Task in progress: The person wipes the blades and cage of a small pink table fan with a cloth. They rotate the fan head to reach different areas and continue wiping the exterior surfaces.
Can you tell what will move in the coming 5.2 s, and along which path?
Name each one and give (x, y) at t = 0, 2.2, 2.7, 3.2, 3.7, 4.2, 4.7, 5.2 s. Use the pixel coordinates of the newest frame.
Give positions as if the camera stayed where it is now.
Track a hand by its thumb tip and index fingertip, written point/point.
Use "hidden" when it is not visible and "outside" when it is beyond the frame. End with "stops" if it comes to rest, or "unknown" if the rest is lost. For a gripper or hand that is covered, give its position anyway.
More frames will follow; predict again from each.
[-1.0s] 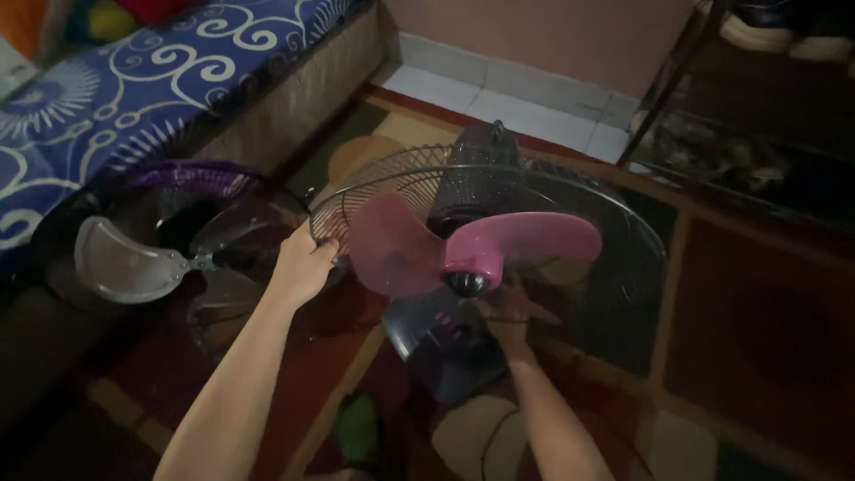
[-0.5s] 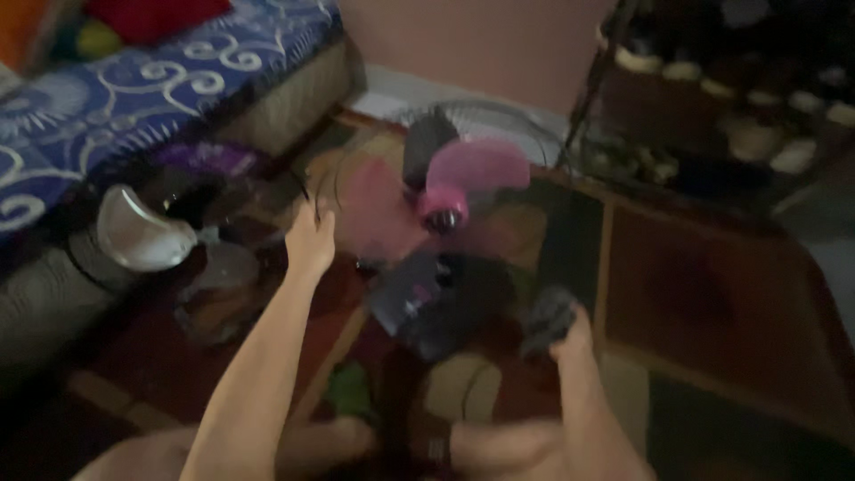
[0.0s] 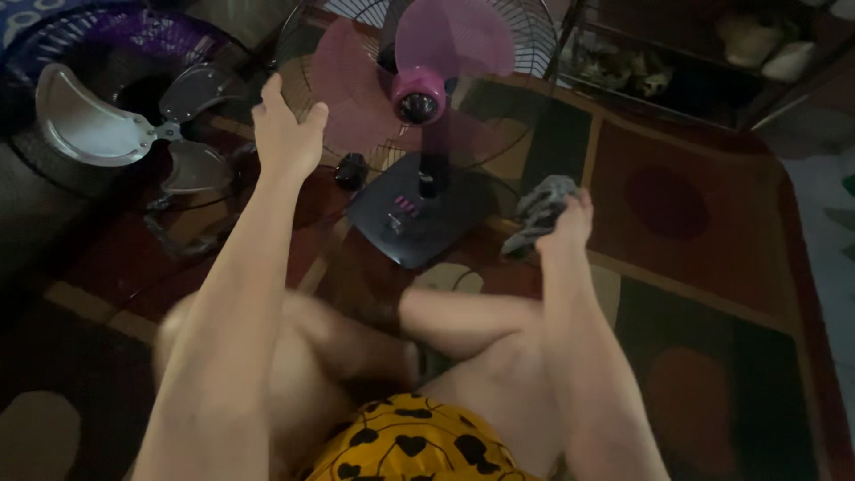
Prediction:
pink-bladed table fan: (419, 114) (416, 83) (438, 134) (429, 122) (429, 122) (429, 122) (434, 135) (434, 150)
grey cloth: (540, 214) (597, 289) (473, 301) (465, 306) (499, 290) (527, 272) (429, 248) (434, 251)
left hand: (322, 103)/(271, 68) outside (480, 55)/outside (359, 203)/(324, 160) (374, 250)/(362, 219) (373, 263)/(367, 243) (408, 301)/(402, 279) (404, 300)/(408, 284)
right hand: (569, 196)/(576, 188) (595, 271)/(600, 271) (464, 275)/(472, 268) (463, 293)/(458, 291) (472, 296)/(475, 299) (534, 236)/(548, 232) (447, 220)/(461, 207) (448, 223)/(448, 213)

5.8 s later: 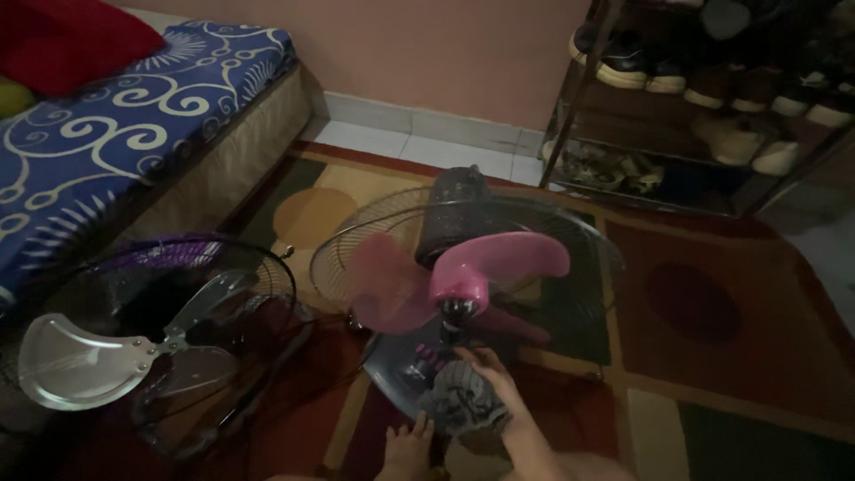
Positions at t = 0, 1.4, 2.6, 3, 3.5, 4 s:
pink-bladed table fan: (457, 294) (434, 290) (446, 281) (432, 285) (442, 289) (435, 284)
grey cloth: (462, 400) (459, 227) (397, 403) (436, 258) (367, 312) (433, 223)
left hand: (443, 475)/(429, 423) (339, 278)/(374, 265) (357, 346)/(360, 347) (327, 289)/(352, 262) (318, 296)/(348, 267) (309, 320)/(352, 287)
right hand: (477, 366)/(469, 347) (413, 280)/(417, 236) (418, 415)/(402, 389) (412, 288)/(443, 263) (392, 319)/(371, 309) (410, 275)/(409, 247)

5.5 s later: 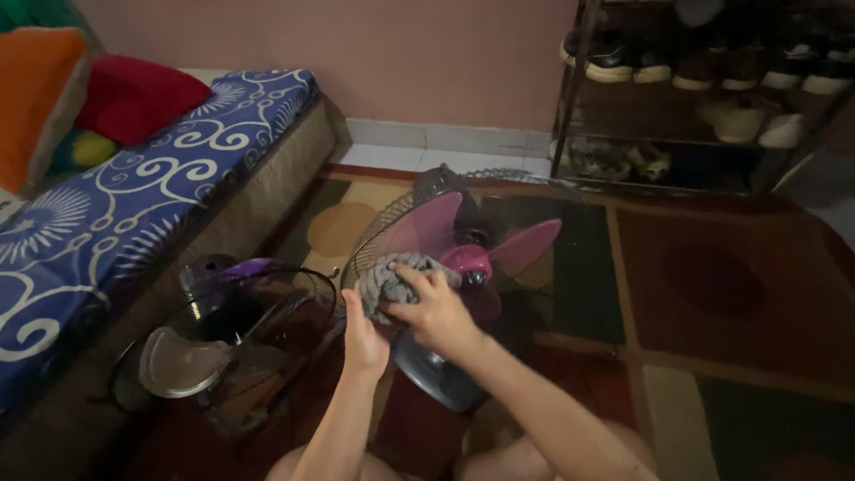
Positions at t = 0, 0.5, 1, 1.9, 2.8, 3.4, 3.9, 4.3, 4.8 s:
pink-bladed table fan: (465, 267) (441, 270) (451, 270) (462, 269) (467, 266) stops
grey cloth: (398, 281) (435, 223) (421, 240) (417, 250) (400, 276) (399, 285) (412, 305) (411, 306) (409, 316)
silver-bladed black fan with purple sachet: (230, 341) (230, 341) (244, 348) (245, 353) (242, 349) (248, 343) (237, 351) (227, 359) (218, 352)
left hand: (344, 289)/(379, 263) (312, 318)/(294, 299) (241, 351)/(219, 334) (261, 368)/(244, 355) (384, 318)/(387, 302) (199, 341)/(153, 373) (155, 318)/(128, 328) (171, 333)/(123, 317) (203, 341)/(166, 335)
right hand: (419, 307)/(396, 296) (433, 255)/(428, 233) (426, 272)/(420, 254) (422, 281)/(410, 262) (415, 307)/(396, 294) (411, 311)/(406, 285) (414, 317)/(409, 291) (415, 321)/(409, 297) (424, 335)/(413, 312)

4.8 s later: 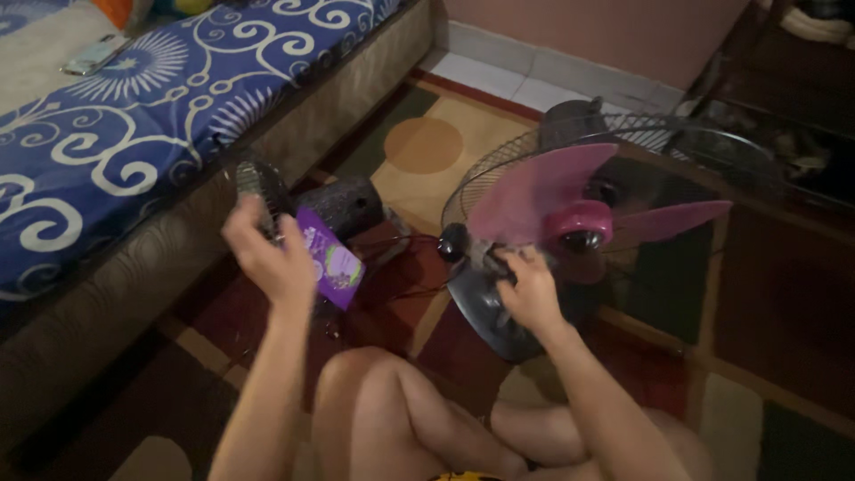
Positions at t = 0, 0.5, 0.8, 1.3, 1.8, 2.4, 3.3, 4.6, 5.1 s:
pink-bladed table fan: (574, 227) (557, 221) (568, 224) (551, 223) (570, 223) (560, 231) (565, 230) (547, 224) (539, 226)
grey cloth: (494, 259) (632, 217) (526, 205) (584, 139) (536, 277) (598, 175) (664, 182) (608, 281) (601, 301)
left hand: (297, 223)/(266, 207) (478, 245)/(466, 218) (477, 207)/(482, 188) (454, 213)/(489, 203) (483, 249)/(457, 223) (479, 211)/(511, 196) (544, 200)/(553, 176) (468, 231)/(478, 236) (486, 250)/(495, 264)
right hand: (504, 282)/(500, 256) (602, 239)/(671, 221) (528, 234)/(517, 221) (550, 184)/(567, 170) (551, 303)/(560, 263) (578, 213)/(586, 194) (612, 215)/(639, 194) (635, 244)/(609, 246) (614, 254)/(595, 243)

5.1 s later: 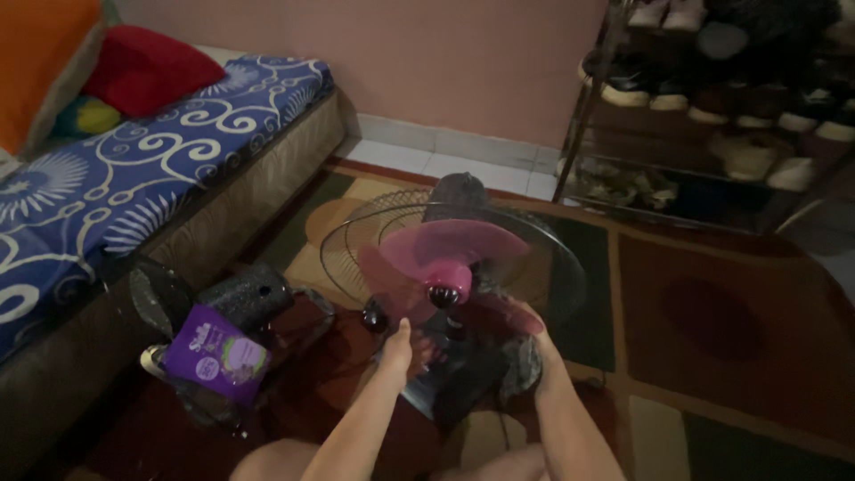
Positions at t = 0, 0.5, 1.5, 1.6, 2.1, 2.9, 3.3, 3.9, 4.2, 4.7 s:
pink-bladed table fan: (449, 285) (452, 286) (451, 288) (452, 286) (451, 289) (454, 289) (457, 284) (468, 286) (486, 289) (484, 292)
grey cloth: (514, 345) (513, 345) (522, 355) (520, 344) (513, 340) (512, 340) (504, 341) (496, 366) (519, 342) (479, 312)
left hand: (399, 316)/(411, 328) (462, 263)/(469, 222) (444, 330)/(408, 300) (460, 347)/(433, 318) (417, 262)/(389, 220) (468, 334)/(446, 321) (410, 256)/(385, 221) (396, 310)/(388, 296) (408, 328)/(419, 315) (407, 333)/(422, 331)
right hand: (515, 299)/(498, 291) (499, 308)/(485, 313) (521, 301)/(500, 301) (521, 301)/(499, 300) (519, 300)/(497, 299) (521, 302)/(497, 301) (520, 309)/(496, 307) (516, 341)/(497, 340) (519, 341)/(514, 328) (456, 323)/(464, 307)

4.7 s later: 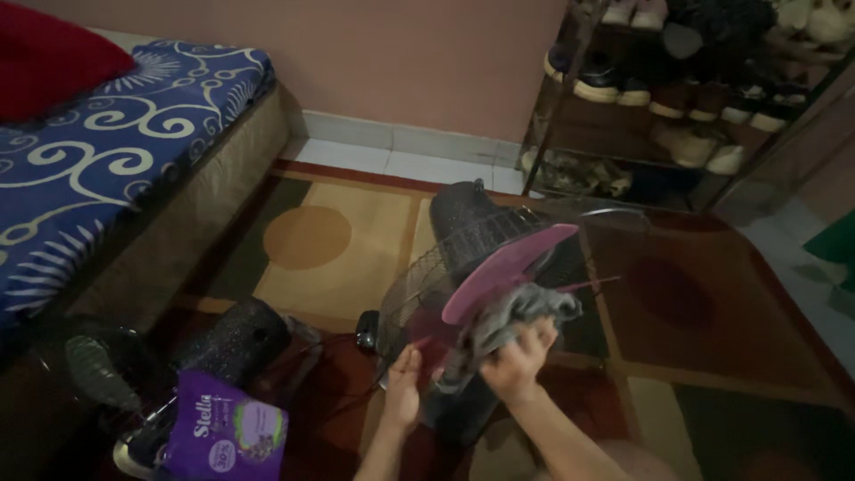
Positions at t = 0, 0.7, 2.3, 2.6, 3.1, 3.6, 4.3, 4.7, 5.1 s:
pink-bladed table fan: (481, 297) (477, 303) (493, 291) (497, 298) (486, 310) (502, 308) (487, 300) (471, 307) (481, 302)
grey cloth: (508, 327) (445, 351) (581, 292) (602, 184) (472, 249) (599, 281) (581, 294) (558, 353) (543, 263)
left hand: (413, 354)/(427, 348) (412, 371)/(419, 353) (391, 360)/(372, 329) (439, 290)/(419, 248) (432, 256)/(419, 233) (488, 252)/(468, 215) (596, 244)/(549, 216) (547, 246)/(528, 209) (477, 238)/(464, 211)
right hand: (482, 342)/(491, 325) (445, 387)/(443, 376) (589, 307)/(591, 295) (610, 195)/(607, 182) (441, 230)/(435, 202) (595, 241)/(574, 230) (566, 277)/(545, 283) (552, 324)/(534, 321) (522, 277)/(539, 257)

